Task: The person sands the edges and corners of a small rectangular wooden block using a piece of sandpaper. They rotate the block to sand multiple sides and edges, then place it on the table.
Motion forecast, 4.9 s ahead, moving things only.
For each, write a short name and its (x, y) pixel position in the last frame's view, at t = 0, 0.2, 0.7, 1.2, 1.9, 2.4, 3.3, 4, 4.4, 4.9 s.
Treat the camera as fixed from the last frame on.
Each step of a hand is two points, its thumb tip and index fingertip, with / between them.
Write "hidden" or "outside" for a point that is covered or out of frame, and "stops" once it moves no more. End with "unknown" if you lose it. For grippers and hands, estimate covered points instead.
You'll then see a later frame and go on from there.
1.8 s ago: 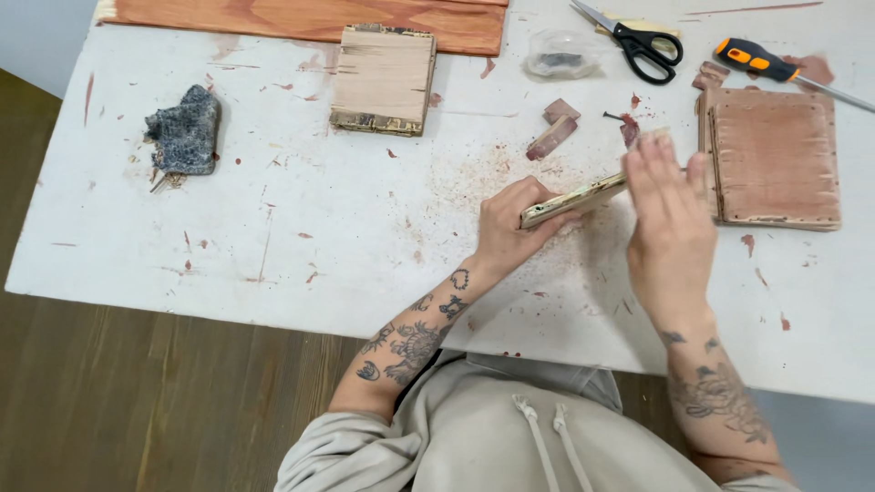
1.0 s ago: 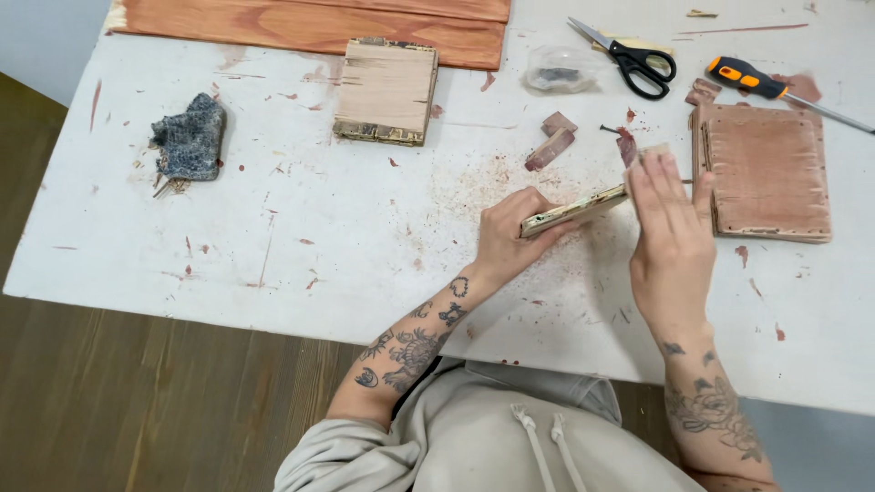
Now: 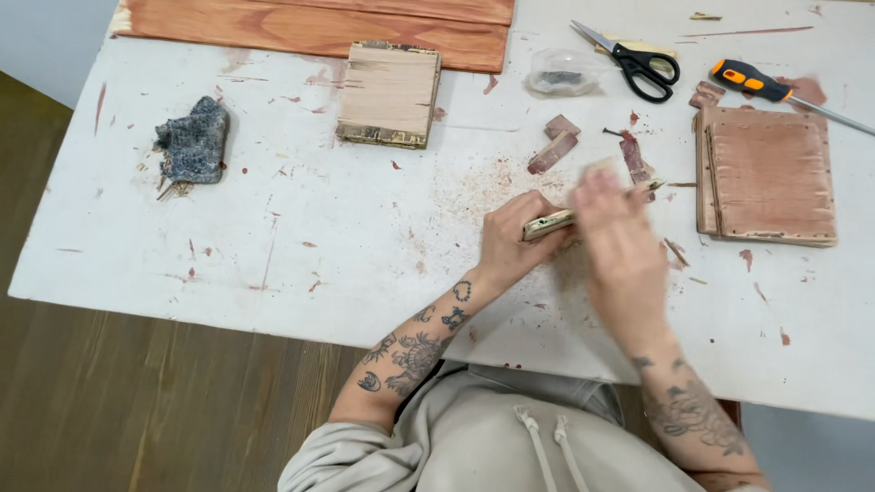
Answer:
beige-backed piece of sandpaper: (599, 178) (578, 187) (630, 176) (662, 172) (542, 214) (553, 209) (588, 176) (548, 191) (579, 186) (550, 201)
right hand: (611, 224)/(575, 187) (587, 232)/(552, 199) (631, 228)/(598, 194) (673, 221)/(635, 186) (546, 264)/(507, 243) (575, 256)/(531, 228) (594, 219)/(563, 199) (555, 233)/(517, 216) (579, 232)/(547, 208) (551, 244)/(521, 224)

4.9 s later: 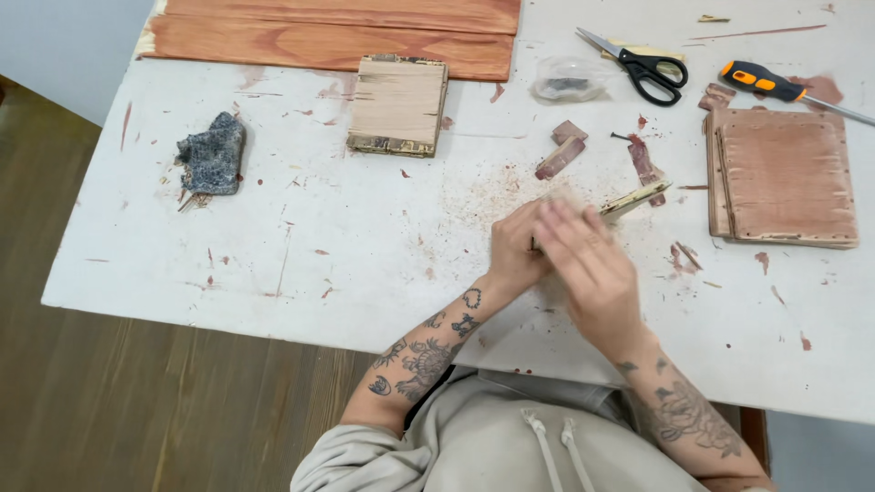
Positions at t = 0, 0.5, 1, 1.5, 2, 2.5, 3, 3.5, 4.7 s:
thin pale plywood block: (603, 216) (596, 194) (601, 224) (586, 233) (557, 227) (556, 238) (559, 234) (555, 235) (557, 220)
beige-backed piece of sandpaper: (558, 205) (566, 188) (659, 146) (623, 215) (614, 215) (613, 223) (608, 228) (617, 229) (619, 223)
left hand: (572, 233)/(554, 234) (568, 226)/(564, 222) (590, 242)/(598, 213) (569, 229)/(573, 222) (601, 242)/(553, 215) (606, 252)/(560, 228) (608, 255)/(561, 230) (592, 251)/(544, 226) (596, 241)/(542, 210)
right hand: (559, 248)/(529, 228) (558, 236)/(538, 212) (673, 190)/(666, 158) (661, 242)/(640, 213) (650, 252)/(632, 219) (646, 262)/(623, 231) (656, 265)/(631, 234) (655, 269)/(624, 234) (649, 258)/(626, 224)

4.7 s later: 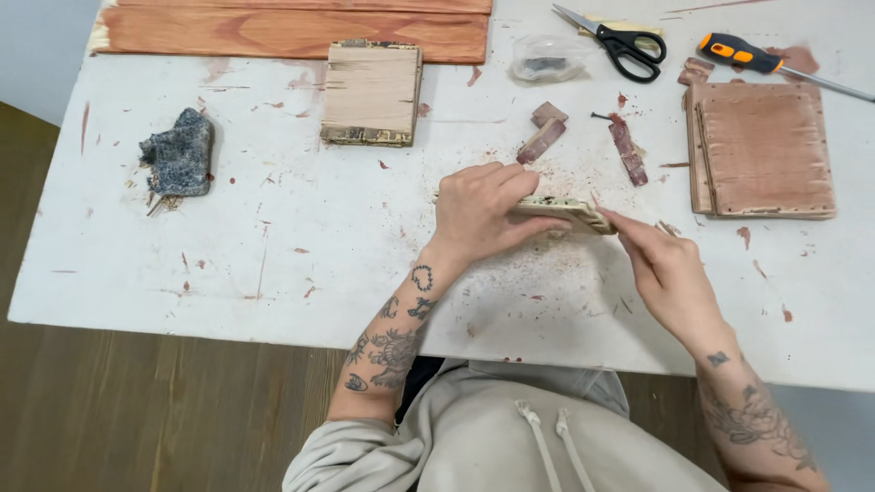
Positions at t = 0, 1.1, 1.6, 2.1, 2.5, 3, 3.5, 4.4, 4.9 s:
thin pale plywood block: (533, 208) (529, 185) (528, 172) (533, 186) (558, 190) (559, 205) (559, 203) (573, 196) (568, 197)
beige-backed piece of sandpaper: (596, 208) (584, 137) (586, 140) (577, 145) (601, 154) (626, 170) (622, 168) (564, 158) (586, 150)
left hand: (574, 228)/(518, 198) (556, 191)/(523, 180) (545, 174)/(509, 168) (539, 202)/(521, 174) (558, 206)/(552, 182) (568, 215)/(543, 199) (551, 213)/(541, 189) stops
right hand: (627, 241)/(604, 208) (595, 195)/(585, 151) (598, 187)/(586, 144) (600, 193)/(585, 149) (613, 200)/(593, 164) (631, 216)/(616, 183) (631, 213)/(615, 180) (581, 199)/(548, 164) (607, 196)/(570, 160)

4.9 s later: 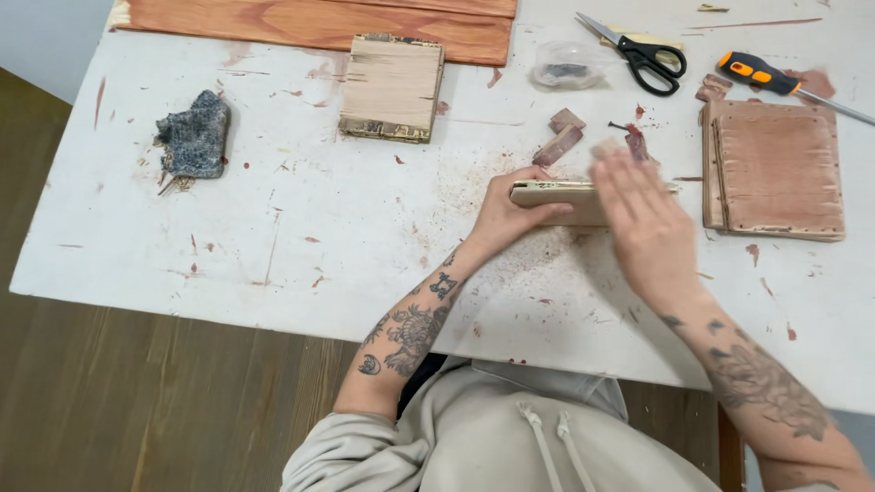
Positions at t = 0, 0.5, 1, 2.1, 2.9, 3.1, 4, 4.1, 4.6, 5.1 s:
beige-backed piece of sandpaper: (610, 156) (529, 156) (632, 154) (630, 154) (644, 157) (537, 151) (522, 159) (527, 164) hidden hidden
left hand: (571, 211)/(562, 193) (568, 215)/(561, 195) (570, 207)/(557, 193) (577, 211)/(566, 190) (572, 209)/(562, 192) (568, 214)/(561, 196) (561, 214)/(553, 200) (565, 212)/(555, 196) (571, 211)/(548, 208) (575, 206)/(553, 201)
right hand: (627, 203)/(593, 165) (534, 192)/(515, 166) (666, 197)/(625, 167) (642, 193)/(620, 162) (657, 197)/(631, 170) (548, 196)/(520, 166) (527, 189)/(509, 163) (548, 193)/(522, 172) (602, 209)/(569, 177) (651, 197)/(629, 180)

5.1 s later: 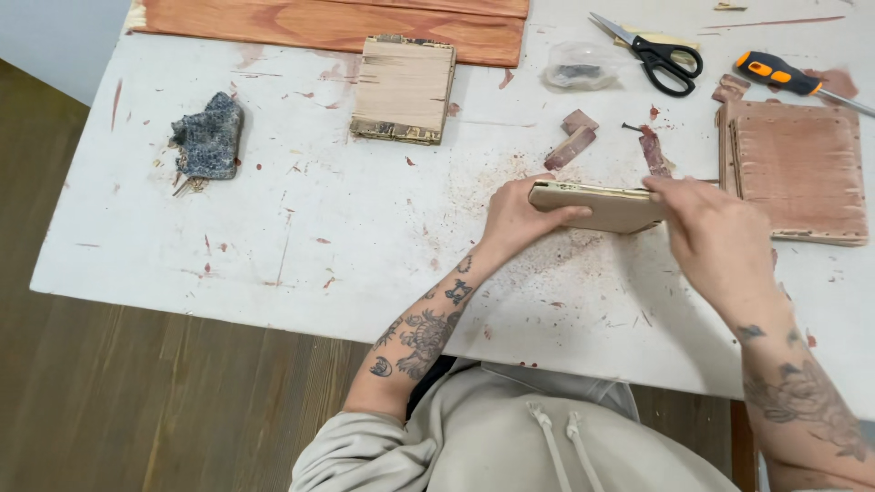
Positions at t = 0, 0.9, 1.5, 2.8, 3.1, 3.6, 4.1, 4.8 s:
thin pale plywood block: (610, 208) (612, 208) (605, 208) (634, 213) (617, 215) (619, 226) (626, 227) (627, 223)
left hand: (590, 210)/(568, 204) (588, 217)/(561, 210) (593, 213)/(557, 210) (609, 223)/(584, 209) (599, 220)/(575, 204) (598, 238)/(569, 221) (606, 241)/(567, 226) (605, 233)/(553, 217)
right hand: (669, 201)/(647, 183) (662, 195)/(655, 185) (624, 195)/(615, 187) (630, 214)/(616, 191) (645, 211)/(631, 190) (653, 233)/(632, 216) (654, 231)/(650, 235) (664, 215)/(653, 186)

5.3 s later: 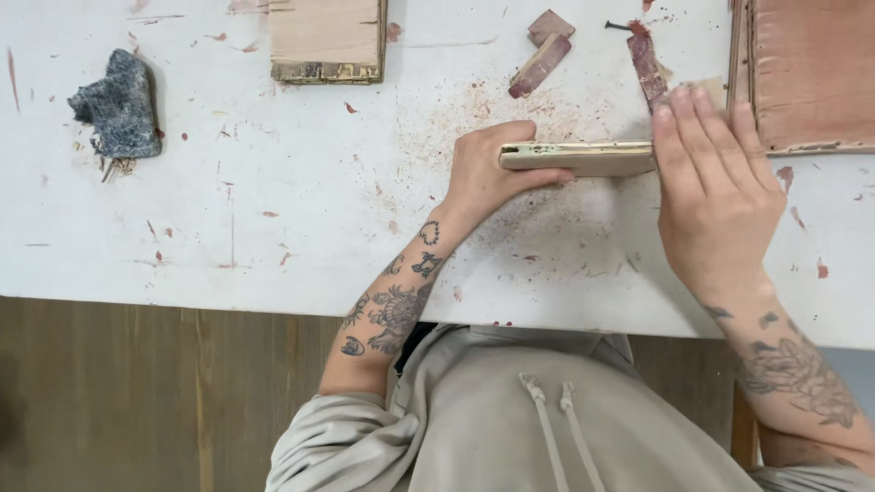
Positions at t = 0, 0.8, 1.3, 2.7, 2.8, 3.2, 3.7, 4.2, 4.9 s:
thin pale plywood block: (610, 160) (607, 148) (584, 130) (602, 127) (596, 131) (609, 130) (612, 132) (609, 130) (600, 127)
beige-backed piece of sandpaper: (699, 100) (688, 82) (652, 47) (579, 95) (617, 69) (547, 98) (544, 105) (587, 96) (555, 90)
left hand: (572, 176)/(513, 164) (572, 177)/(530, 168) (559, 164)/(535, 154) (557, 176)/(530, 163) (562, 176)/(527, 168) (548, 195)/(526, 176) (542, 192)/(527, 175) (547, 191)/(529, 172) (552, 184)/(548, 122)
right hand: (691, 147)/(658, 108) (666, 125)/(639, 104) (603, 110)/(590, 70) (561, 164)/(535, 118) (602, 125)/(573, 92) (506, 166)/(500, 121) (508, 170)/(494, 127) (537, 159)/(538, 107) (551, 149)/(525, 111)

